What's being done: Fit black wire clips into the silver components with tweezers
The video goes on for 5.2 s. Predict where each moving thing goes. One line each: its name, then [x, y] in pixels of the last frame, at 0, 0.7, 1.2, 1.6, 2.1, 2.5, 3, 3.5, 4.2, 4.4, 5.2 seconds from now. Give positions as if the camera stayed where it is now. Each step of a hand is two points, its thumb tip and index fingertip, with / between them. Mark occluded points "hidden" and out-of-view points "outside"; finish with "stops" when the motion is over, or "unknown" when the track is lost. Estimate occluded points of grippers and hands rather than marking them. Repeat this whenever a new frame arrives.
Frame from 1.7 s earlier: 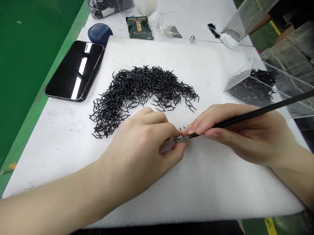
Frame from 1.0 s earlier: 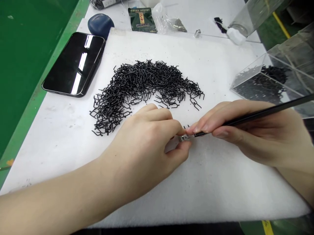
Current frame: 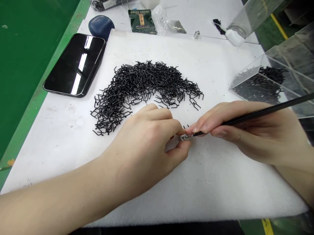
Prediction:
black tweezers: [253, 116] [258, 141] [231, 145] stops
small silver metal component: [184, 137] [181, 136] [189, 144] [201, 140] [202, 129] [206, 125] [211, 122] [210, 124] [210, 131] [212, 134] [212, 136]
black forked wire clip: [195, 104] [195, 104] [193, 102] [219, 96] [236, 119] [228, 122] [226, 123] [227, 124] [224, 134] [226, 137] [230, 138]
left hand: [179, 137]/[176, 140] [178, 135]/[180, 139] [184, 145]/[194, 146] [202, 152]/[218, 137] [209, 147]/[215, 126] [220, 150]/[213, 120] [242, 136]/[212, 116] [243, 139]/[209, 118] [239, 154]/[215, 127] [244, 158]/[215, 130] [237, 162]/[216, 133]
right hand: [201, 134]/[200, 134] [229, 127]/[223, 135] [193, 106]/[189, 108] [212, 102]/[212, 98] unknown

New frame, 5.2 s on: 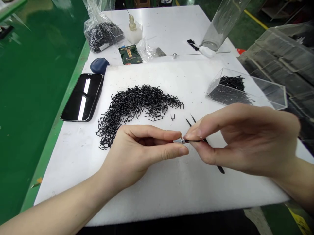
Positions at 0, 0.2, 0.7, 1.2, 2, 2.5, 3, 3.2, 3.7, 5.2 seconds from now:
small silver metal component: [180, 141] [180, 141] [179, 140] [174, 137] [177, 149] stops
black forked wire clip: [192, 140] [193, 140] [193, 138] [200, 126] [201, 122] [201, 121] [200, 123] [200, 122] [189, 132] [244, 71]
left hand: [199, 158]/[181, 139] [199, 161]/[181, 139] [202, 163]/[183, 138] [195, 148]/[189, 133] [183, 164]/[206, 131] [172, 156]/[213, 129] [156, 144]/[217, 133] [157, 144]/[212, 131] [178, 145]/[196, 127] [168, 153]/[192, 142]
right hand: [191, 136]/[194, 144] [190, 137]/[195, 141] [190, 138]/[200, 142] [195, 127]/[211, 122] [190, 128]/[216, 119] [190, 126]/[212, 118] [189, 129]/[213, 124] [190, 127]/[212, 122] [183, 141]/[194, 116] [235, 72]/[253, 67]

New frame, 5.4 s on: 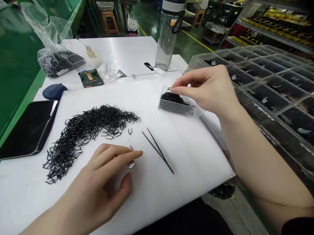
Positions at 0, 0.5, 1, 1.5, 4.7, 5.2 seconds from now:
black tweezers: [160, 153] [160, 153] [154, 98] [147, 121] [176, 102] [176, 105]
small silver metal component: [131, 164] [126, 167] [126, 167] hidden hidden hidden
left hand: [125, 168]/[143, 156] [123, 168]/[132, 164] [127, 165]/[134, 163] [134, 167]/[135, 175] unknown
right hand: [172, 90]/[172, 89] [151, 138]/[149, 130] [148, 98]/[137, 106] [129, 127]/[126, 130] [153, 111]/[147, 110] [155, 114]/[151, 116]

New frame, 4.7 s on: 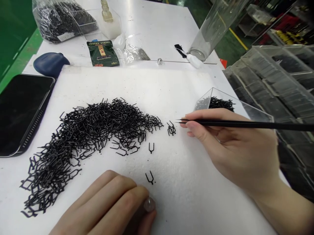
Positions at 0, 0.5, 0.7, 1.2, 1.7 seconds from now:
black tweezers: [248, 125] [242, 129] [241, 129] [218, 159] [202, 182]
right hand: [189, 123]/[185, 122] [190, 127]/[188, 132] [190, 127]/[186, 132] [167, 169]/[169, 179] [165, 185]/[161, 203]

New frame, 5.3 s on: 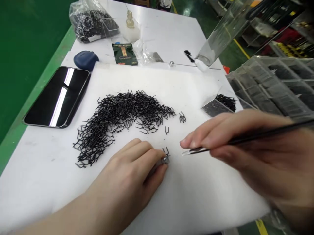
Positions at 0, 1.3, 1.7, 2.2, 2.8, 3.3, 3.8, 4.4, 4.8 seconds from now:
black tweezers: [255, 136] [207, 147] [208, 146] [208, 142] [227, 102] [219, 108] [219, 109] [221, 110] [209, 138]
left hand: [160, 158]/[163, 166] [161, 160]/[163, 165] [163, 159]/[165, 165] [164, 160]/[165, 164] [160, 161]/[171, 152] [159, 157]/[164, 168] [159, 156]/[164, 166] [158, 158]/[162, 166] [160, 160]/[160, 169]
right hand: [199, 159]/[202, 159] [177, 159]/[179, 163] [177, 159]/[177, 162] [177, 155]/[179, 156] [181, 114]/[182, 114] [178, 116]/[176, 116] [177, 117]/[177, 119] [181, 116]/[183, 118] [174, 156]/[177, 163]

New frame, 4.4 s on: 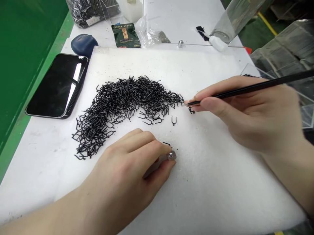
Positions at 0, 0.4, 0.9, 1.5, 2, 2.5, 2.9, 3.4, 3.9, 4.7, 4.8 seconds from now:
black tweezers: [250, 88] [231, 126] [222, 133] [220, 135] [218, 132] [218, 130] [216, 131] [214, 126] [214, 126] [223, 128] [221, 128]
left hand: [163, 151]/[167, 160] [165, 153]/[165, 163] [167, 153]/[167, 160] [165, 155]/[164, 163] [164, 157]/[162, 167] [164, 155]/[164, 161] [165, 153]/[166, 161] [164, 153]/[166, 160] [162, 155]/[168, 155] [156, 154]/[164, 152] [156, 154]/[164, 153]
right hand: [192, 102]/[194, 103] [181, 149]/[185, 158] [182, 153]/[182, 159] [180, 156]/[180, 157] [179, 153]/[180, 152] [181, 153]/[180, 152] [184, 157]/[182, 152] [178, 157]/[181, 153] [178, 158]/[178, 148] [179, 152]/[184, 157] [179, 153]/[183, 156]

